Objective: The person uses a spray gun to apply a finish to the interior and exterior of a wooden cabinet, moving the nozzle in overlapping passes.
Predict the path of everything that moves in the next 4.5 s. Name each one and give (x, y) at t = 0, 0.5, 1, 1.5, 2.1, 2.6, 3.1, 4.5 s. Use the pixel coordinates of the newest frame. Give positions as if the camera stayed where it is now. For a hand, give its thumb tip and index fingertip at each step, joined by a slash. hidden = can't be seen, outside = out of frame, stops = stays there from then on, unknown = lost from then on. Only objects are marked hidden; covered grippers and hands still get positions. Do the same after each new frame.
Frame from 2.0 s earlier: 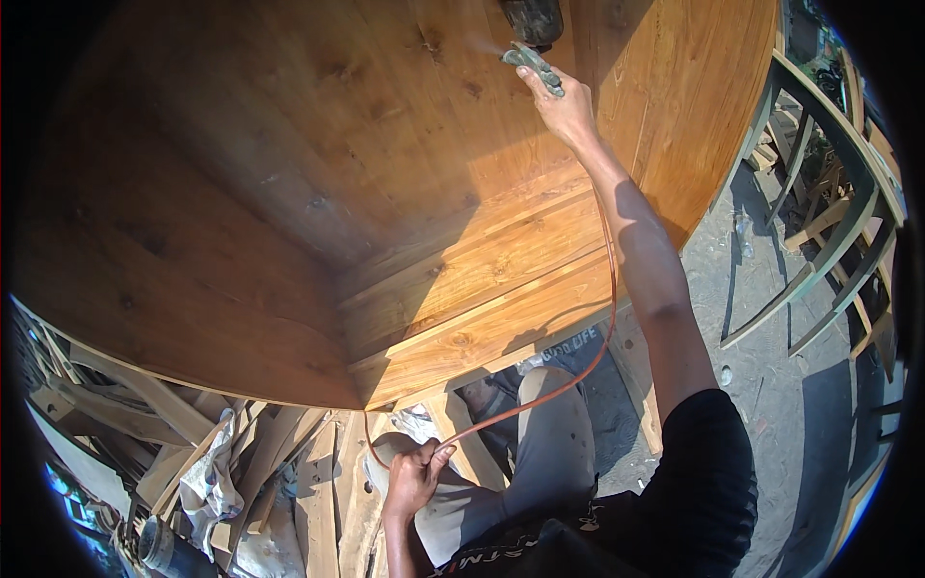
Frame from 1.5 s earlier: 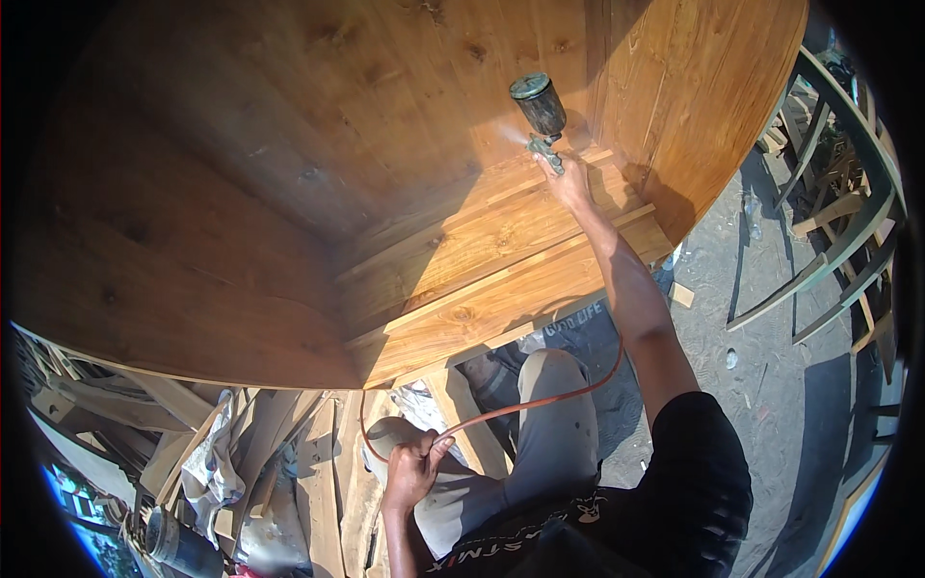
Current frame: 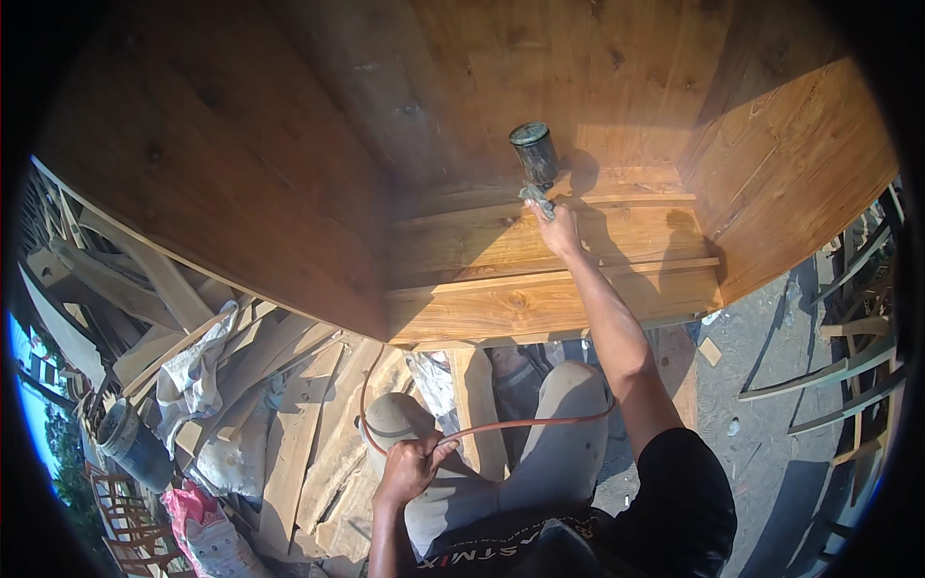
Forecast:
spray gun with dark paint cup: (539, 173) (479, 94) outside hidden outside (474, 110) (489, 166) outside
orange air hose: (542, 422) (495, 424) (459, 390) (424, 361) (486, 407) (470, 422) (468, 415) (447, 385)
round dark paint cup lid: (529, 133) (455, 46) hidden hidden outside (454, 62) (473, 128) hidden
left hand: (454, 446)/(445, 441) (416, 436)/(404, 441) (407, 435)/(398, 434) (405, 435)/(398, 435) (377, 432)/(372, 437) (374, 440)/(365, 447) (370, 449)/(363, 457) (382, 445)/(379, 448)
right hand: (529, 201)/(542, 219) (466, 133)/(490, 145) outside unknown

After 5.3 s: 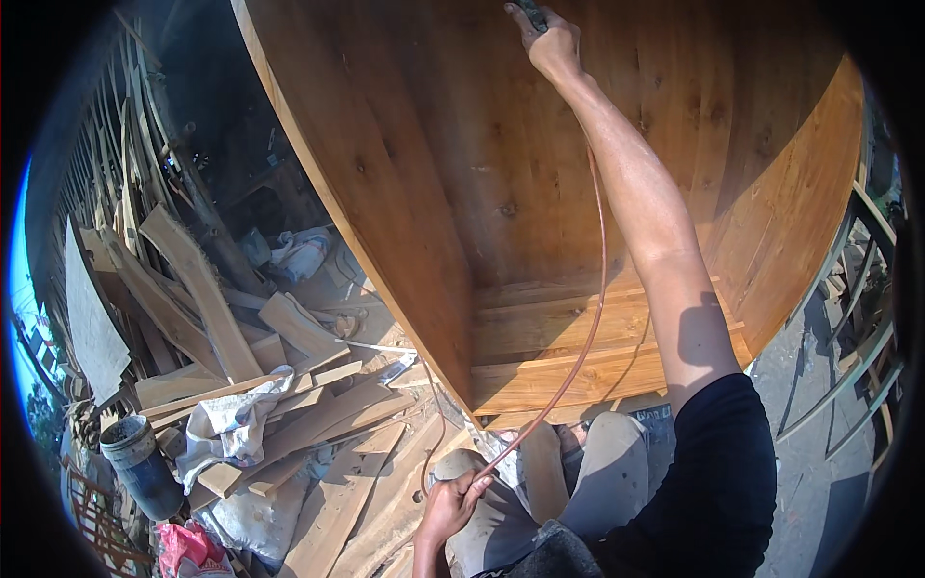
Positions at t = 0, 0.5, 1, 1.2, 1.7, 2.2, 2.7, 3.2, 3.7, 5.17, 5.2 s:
spray gun with dark paint cup: (533, 14) (559, 147) (566, 266) (576, 239) (576, 131) (601, 160) (603, 261) (658, 121) (693, 28) hidden hidden
orange air hose: (581, 358) (596, 440) (576, 469) (587, 464) (611, 419) (606, 434) (589, 470) (652, 423) (674, 324) hidden hidden
round dark paint cup lid: hidden (542, 103) (551, 235) (560, 202) (571, 211) (581, 219) (591, 227) (654, 79) (731, 6) hidden hidden
left hand: (488, 481)/(483, 481) (482, 480)/(468, 492) (490, 488)/(477, 500) (495, 487)/(483, 495) (499, 479)/(484, 489) (492, 481)/(477, 493) (497, 483)/(485, 490) (521, 480)/(504, 483) (481, 507)/(469, 512) unknown
right hand: (504, 14)/(524, 31) (549, 179)/(566, 193) (558, 286)/(570, 297) (567, 263)/(579, 272) (564, 142)/(579, 160) (588, 181)/(600, 197) (591, 282)/(599, 296) (642, 152)/(649, 169) (676, 41)/(666, 56) unknown

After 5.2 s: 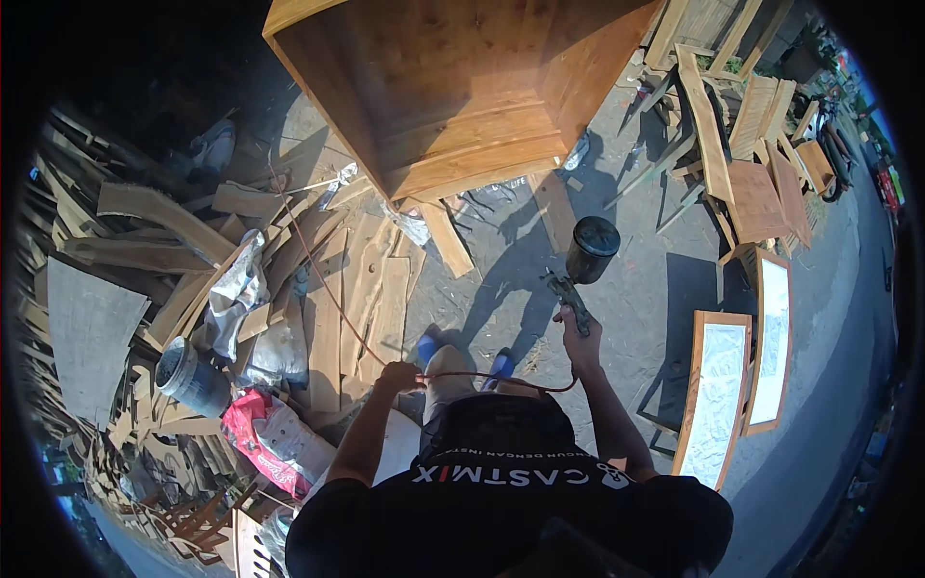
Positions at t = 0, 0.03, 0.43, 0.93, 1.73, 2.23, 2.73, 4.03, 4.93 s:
spray gun with dark paint cup: (582, 272) (581, 270) (595, 245) (647, 277) (517, 32) (514, 68) (567, 80) (553, 87) (559, 56)
orange air hose: (488, 376) (486, 374) (466, 346) (453, 287) (476, 153) (489, 176) (503, 174) (501, 185) (510, 165)
round dark paint cup lid: (597, 236) (597, 234) (618, 217) (681, 268) (531, 12) (518, 48) (572, 58) (553, 66) hidden
left hand: (425, 385)/(417, 380) (424, 383)/(416, 381) (397, 354)/(394, 358) (369, 290)/(367, 297) (417, 229)/(415, 233) (421, 223)/(420, 227) (457, 193)/(458, 193) (472, 183)/(471, 181) (473, 180)/(472, 177)
right hand: (566, 307)/(558, 308) (566, 305)/(558, 306) (573, 269)/(565, 273) (619, 263)/(606, 280) (500, 43)/(502, 52) (503, 78)/(506, 88) (551, 88)/(557, 99) (539, 95)/(550, 104) (545, 64)/(558, 74)

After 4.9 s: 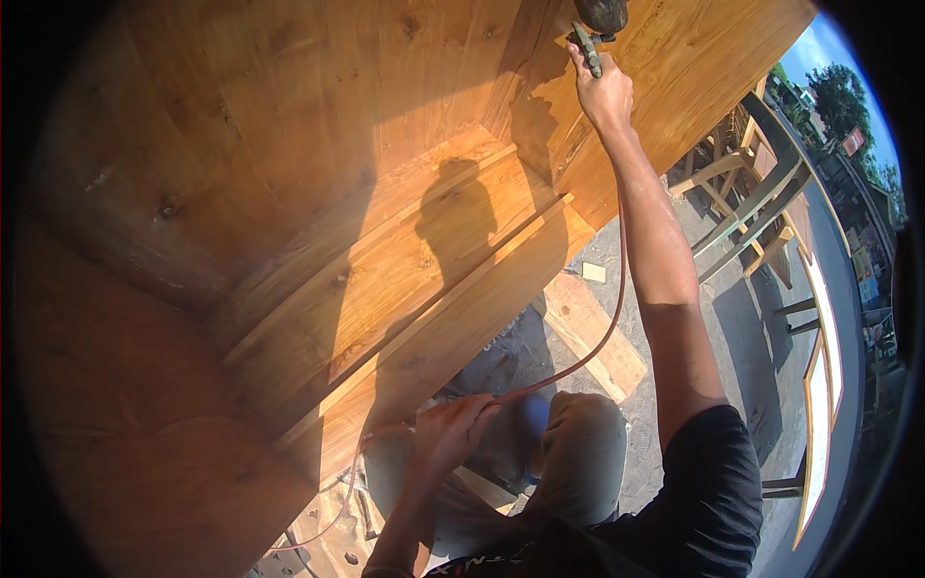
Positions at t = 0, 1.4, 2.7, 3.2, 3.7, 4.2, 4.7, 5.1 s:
spray gun with dark paint cup: (596, 29) (606, 33) hidden (624, 77) (695, 59) hidden hidden (810, 150)
orange air hose: (593, 354) (596, 369) (661, 345) (582, 410) (604, 435) (726, 420) (727, 413) (667, 431)
round dark paint cup lid: hidden outside hidden (616, 26) (688, 1) (747, 32) (797, 69) (830, 101)
left hand: (495, 409)/(486, 401) (485, 408)/(479, 402) (509, 413)/(506, 401) (463, 439)/(461, 430) (462, 445)/(463, 435) (524, 464)/(523, 451) (537, 462)/(538, 449) (456, 431)/(455, 428)
right hand: (566, 50)/(589, 73) (581, 63)/(603, 84) outside (595, 104)/(611, 125) (664, 91)/(680, 118) unknown

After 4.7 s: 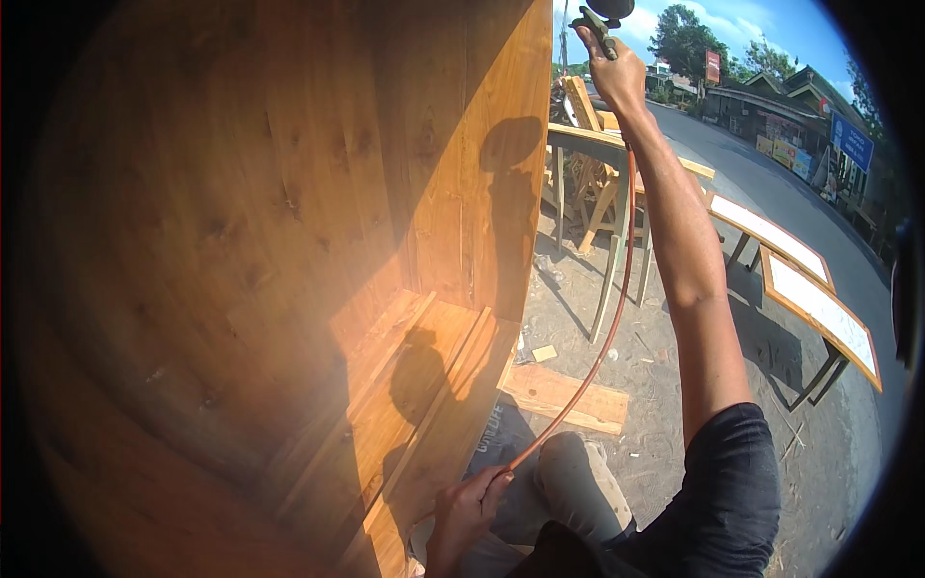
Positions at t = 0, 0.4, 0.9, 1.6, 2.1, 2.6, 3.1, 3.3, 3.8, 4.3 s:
spray gun with dark paint cup: (604, 20) (598, 159) (676, 309) (865, 339) hidden hidden hidden hidden hidden hidden
orange air hose: (594, 370) (598, 414) (674, 571) hidden hidden hidden hidden hidden hidden hidden
round dark paint cup lid: (555, 114) (590, 108) (671, 261) (857, 282) (875, 387) hidden hidden hidden hidden hidden
left hand: (507, 476)/(506, 470) (457, 492)/(458, 493) outside unknown
right hand: (577, 34)/(596, 52) (577, 192)/(585, 199) (677, 352)/(670, 361) (875, 384)/(861, 397) unknown

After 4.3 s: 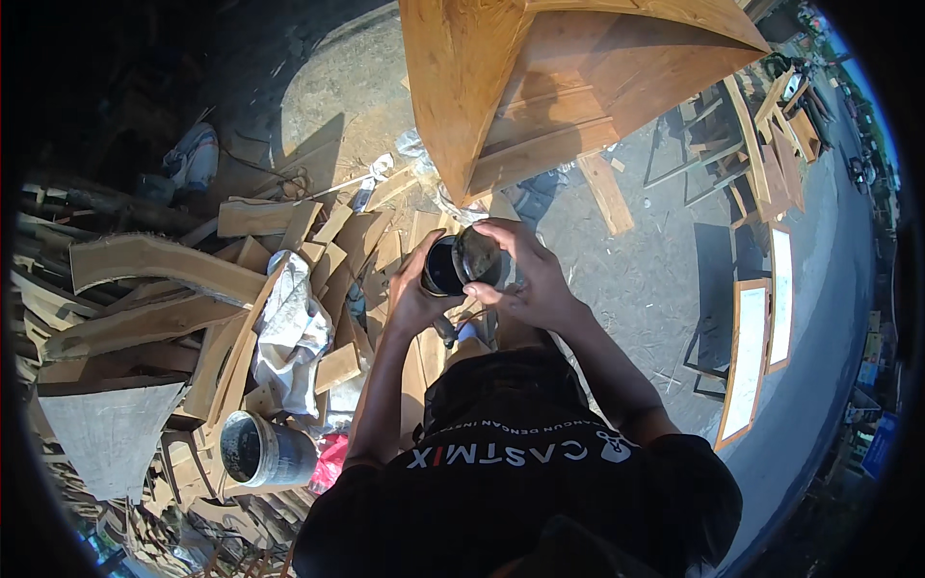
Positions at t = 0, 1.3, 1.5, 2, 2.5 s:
spray gun with dark paint cup: (445, 277) (326, 44) (314, 24) outside outside
orange air hose: hidden (328, 78) (300, 55) (317, 6) outside
round dark paint cup lid: (480, 259) (328, 12) outside outside outside
left hand: (465, 292)/(443, 237) (338, 45)/(339, 26) (322, 29)/(329, 11) outside outside
right hand: (472, 289)/(480, 226) (317, 23)/(328, 4) (309, 7)/outside outside outside

